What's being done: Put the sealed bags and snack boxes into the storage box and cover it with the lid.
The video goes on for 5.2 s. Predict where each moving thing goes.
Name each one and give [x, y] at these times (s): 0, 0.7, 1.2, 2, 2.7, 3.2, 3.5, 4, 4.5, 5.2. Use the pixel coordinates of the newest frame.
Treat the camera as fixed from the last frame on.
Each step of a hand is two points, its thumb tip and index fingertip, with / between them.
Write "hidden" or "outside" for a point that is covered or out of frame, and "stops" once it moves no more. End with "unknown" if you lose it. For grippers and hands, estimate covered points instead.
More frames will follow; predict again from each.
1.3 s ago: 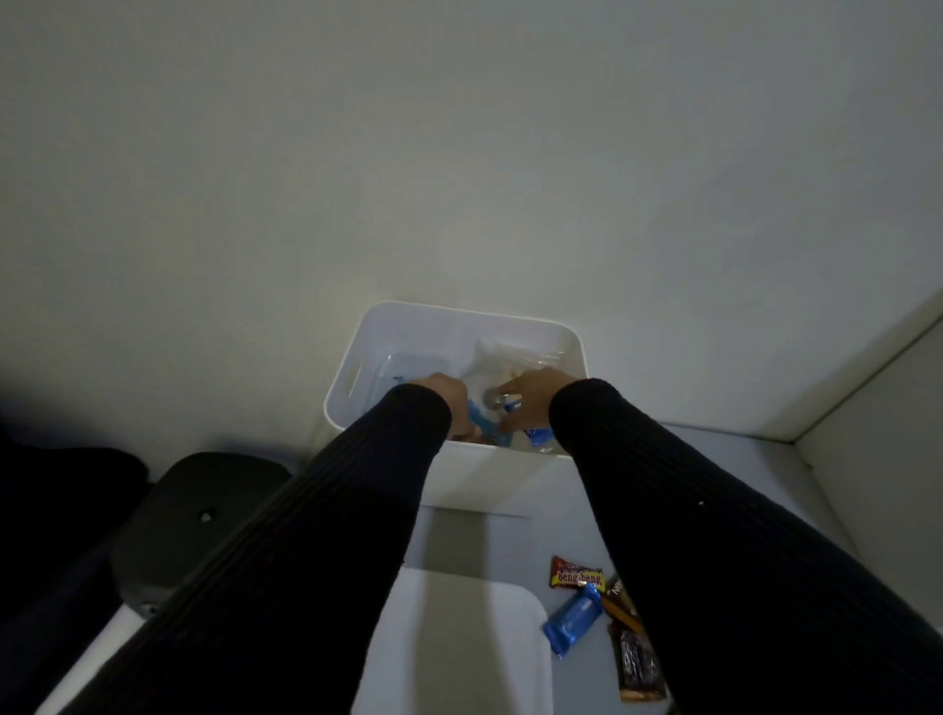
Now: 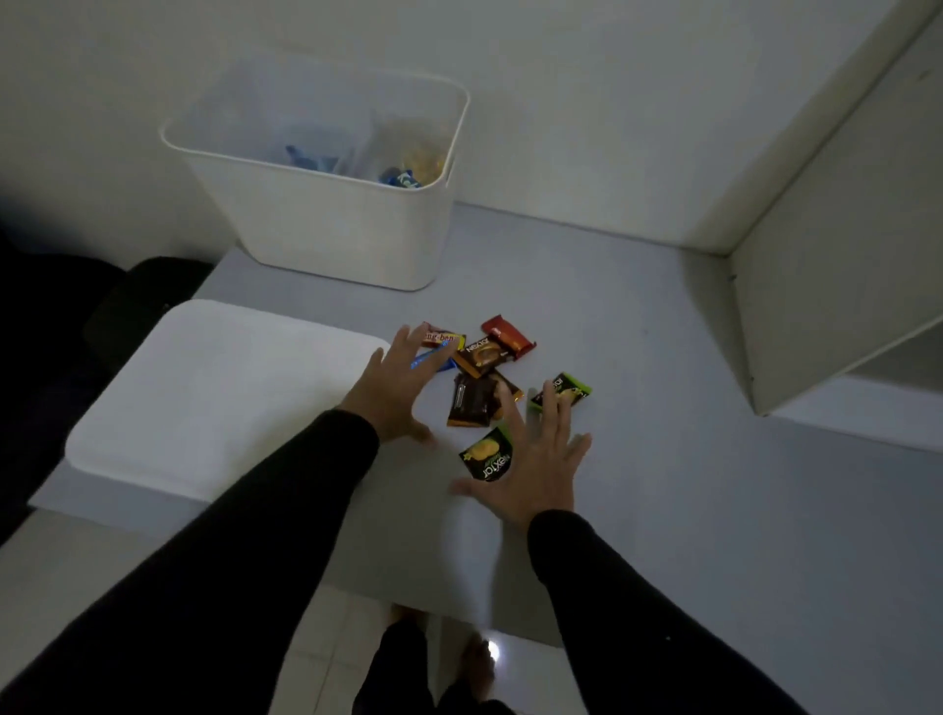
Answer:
bunch of brown, red and blue snack packets: [474, 366] [474, 353] [466, 345] [473, 363] [464, 378] [469, 396] [462, 365] [371, 74] [351, 153] [292, 155]
black and green snack packets: [519, 427] [542, 368] [530, 337] [538, 368] [554, 372] [549, 377] [545, 345] [462, 108] [388, 165] hidden
left hand: [434, 444]/[447, 337] [450, 399]/[500, 320] [473, 399]/[470, 328] [473, 377]/[459, 356] [462, 389]/[444, 387] [465, 402]/[454, 396] [459, 375]/[447, 366] [365, 81]/[342, 71] [347, 128]/[335, 118] [246, 162]/[243, 143]
right hand: [449, 484]/[507, 382] [461, 396]/[502, 335] [461, 374]/[478, 298] [477, 416]/[494, 355] [514, 387]/[522, 388] [517, 385]/[528, 390] [511, 353]/[524, 354] [424, 115]/[442, 111] [344, 149]/[370, 136] [318, 183]/[353, 167]

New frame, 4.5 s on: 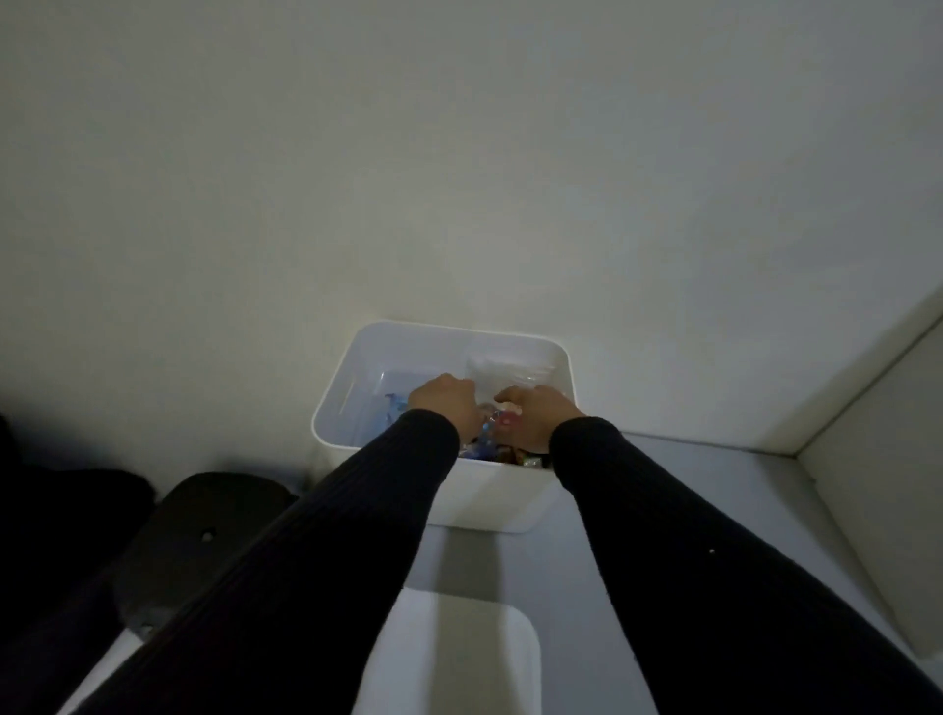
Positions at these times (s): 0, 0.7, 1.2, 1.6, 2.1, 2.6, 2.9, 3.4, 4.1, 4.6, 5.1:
white plastic lid: [435, 663] [435, 663] [435, 663] [398, 659] [385, 666] [386, 485] [438, 387] [471, 377] [467, 375] [465, 384] [459, 388]
bunch of brown, red and blue snack packets: [479, 420] [448, 446] [418, 470] hidden hidden hidden hidden hidden hidden hidden hidden
left hand: [485, 407]/[463, 390] [449, 493]/[430, 462] outside/[294, 705] outside outside outside/[132, 581] [306, 553]/[237, 430] [419, 442]/[366, 378] [416, 411]/[359, 362] [409, 410]/[346, 371] [403, 420]/[340, 377]
right hand: [487, 429]/[499, 406] [534, 520]/[550, 489] outside outside outside outside/[484, 609] [506, 533]/[558, 459] [542, 430]/[567, 405] [528, 418]/[556, 407] stops

